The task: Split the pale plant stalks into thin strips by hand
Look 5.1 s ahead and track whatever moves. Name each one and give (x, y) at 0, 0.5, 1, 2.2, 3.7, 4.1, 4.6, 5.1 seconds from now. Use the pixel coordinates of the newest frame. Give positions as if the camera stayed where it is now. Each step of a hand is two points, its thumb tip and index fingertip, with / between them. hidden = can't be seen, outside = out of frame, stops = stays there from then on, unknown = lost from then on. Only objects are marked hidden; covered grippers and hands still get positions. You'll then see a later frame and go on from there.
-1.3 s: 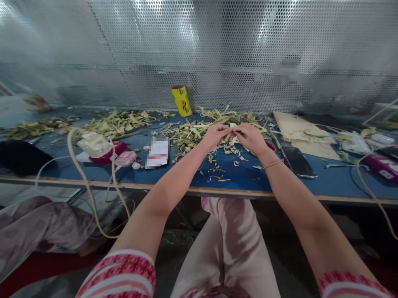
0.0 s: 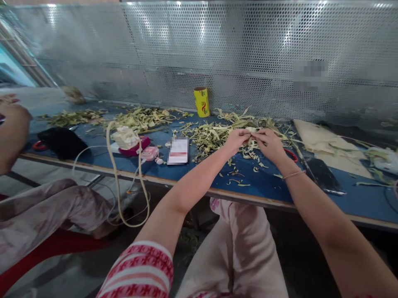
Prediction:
small pale plant stalk piece: (251, 132) (254, 131) (254, 135) (248, 136) (250, 139) (248, 140) (244, 141) (249, 142)
left hand: (254, 134)/(253, 137) (256, 134)/(256, 135) (253, 135)/(255, 139) (244, 137)/(246, 139) (243, 142)/(242, 145) (239, 140)/(239, 143) (238, 138)/(238, 142) (245, 142)/(243, 146)
right hand: (256, 138)/(248, 135) (256, 137)/(249, 133) (256, 137)/(250, 135) (252, 139)/(248, 138) (255, 139)/(256, 144) (255, 140)/(256, 144) (250, 146)/(252, 149) (254, 147)/(252, 148)

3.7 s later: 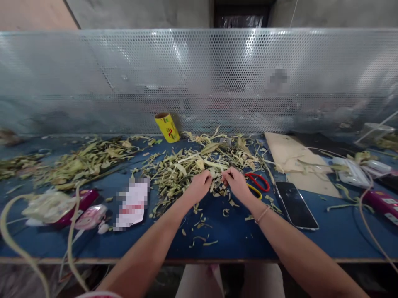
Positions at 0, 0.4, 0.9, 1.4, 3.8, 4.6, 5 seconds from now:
small pale plant stalk piece: (216, 174) (214, 174) (212, 175) (215, 177) (222, 165) (216, 174) (219, 173)
left hand: (210, 177)/(209, 182) (206, 175)/(206, 180) (205, 173)/(205, 177) (211, 178)/(210, 183) (223, 164)/(225, 165) (216, 172)/(218, 174) (218, 173)/(218, 172)
right hand: (222, 173)/(223, 178) (222, 174)/(224, 178) (219, 180)/(220, 184) (222, 183)/(219, 185) (221, 169)/(222, 175) (215, 181)/(217, 185) (218, 178)/(218, 180)

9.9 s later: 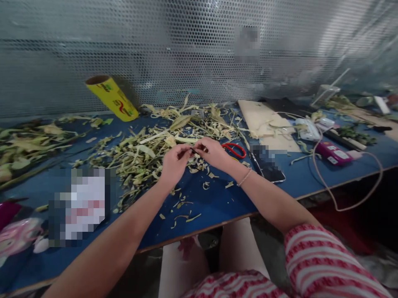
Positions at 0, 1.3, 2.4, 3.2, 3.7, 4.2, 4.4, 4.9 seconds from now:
left hand: (191, 152)/(192, 150) (191, 151)/(193, 150) (191, 153)/(193, 153) (190, 156)/(193, 158) (188, 155)/(190, 156) (192, 160)/(193, 163) (193, 160)/(195, 164) (197, 158)/(195, 161)
right hand: (195, 150)/(195, 151) (199, 149)/(197, 150) (199, 150)/(197, 151) (193, 150)/(195, 148) (194, 145)/(198, 146) (193, 143)/(198, 147) (193, 143)/(198, 147) (195, 139)/(200, 143)

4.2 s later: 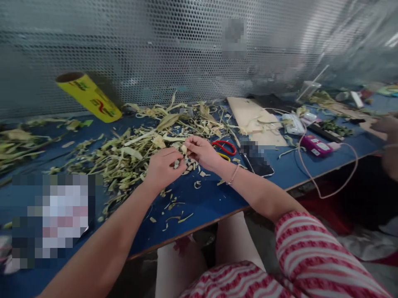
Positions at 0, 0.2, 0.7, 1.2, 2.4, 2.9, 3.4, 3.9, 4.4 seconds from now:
small pale plant stalk piece: (184, 150) (183, 151) (186, 148) (182, 150) (186, 153) (188, 153) (184, 146) (184, 149) (175, 147)
left hand: (182, 159)/(184, 163) (183, 160)/(185, 164) (187, 157)/(185, 160) (186, 155)/(182, 161) (187, 162)/(182, 167) (189, 163)/(184, 168) (186, 148)/(186, 151) (190, 154)/(187, 145) (179, 149)/(175, 141)
right hand: (182, 142)/(188, 146) (182, 142)/(187, 146) (183, 138)/(190, 141) (180, 143)/(186, 147) (181, 144)/(186, 148) (182, 143)/(187, 147) (185, 143)/(188, 144) (208, 133)/(206, 131) (217, 156)/(217, 147)

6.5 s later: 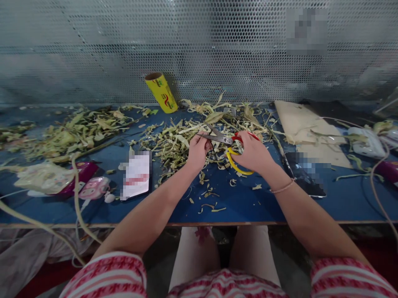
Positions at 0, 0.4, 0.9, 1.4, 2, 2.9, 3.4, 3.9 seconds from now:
small pale plant stalk piece: (205, 137) (204, 135) (204, 135) (204, 135) (196, 133) (198, 133) (202, 133) (204, 135)
scissors with red and yellow handles: (231, 143) (230, 144) (229, 145) (233, 139) (227, 146) (223, 148) (224, 146) (226, 145)
left hand: (209, 133)/(206, 141) (208, 133)/(206, 141) (208, 133)/(207, 140) (206, 132)/(207, 139) (200, 131)/(201, 132) (205, 132)/(202, 126) (211, 133)/(209, 133) (212, 136)/(216, 135)
right hand: (230, 153)/(235, 139) (230, 154)/(237, 145) (229, 153)/(237, 146) (230, 147)/(239, 139) (225, 154)/(233, 144) (222, 156)/(229, 150) (224, 155)/(230, 146) (228, 154)/(233, 145)

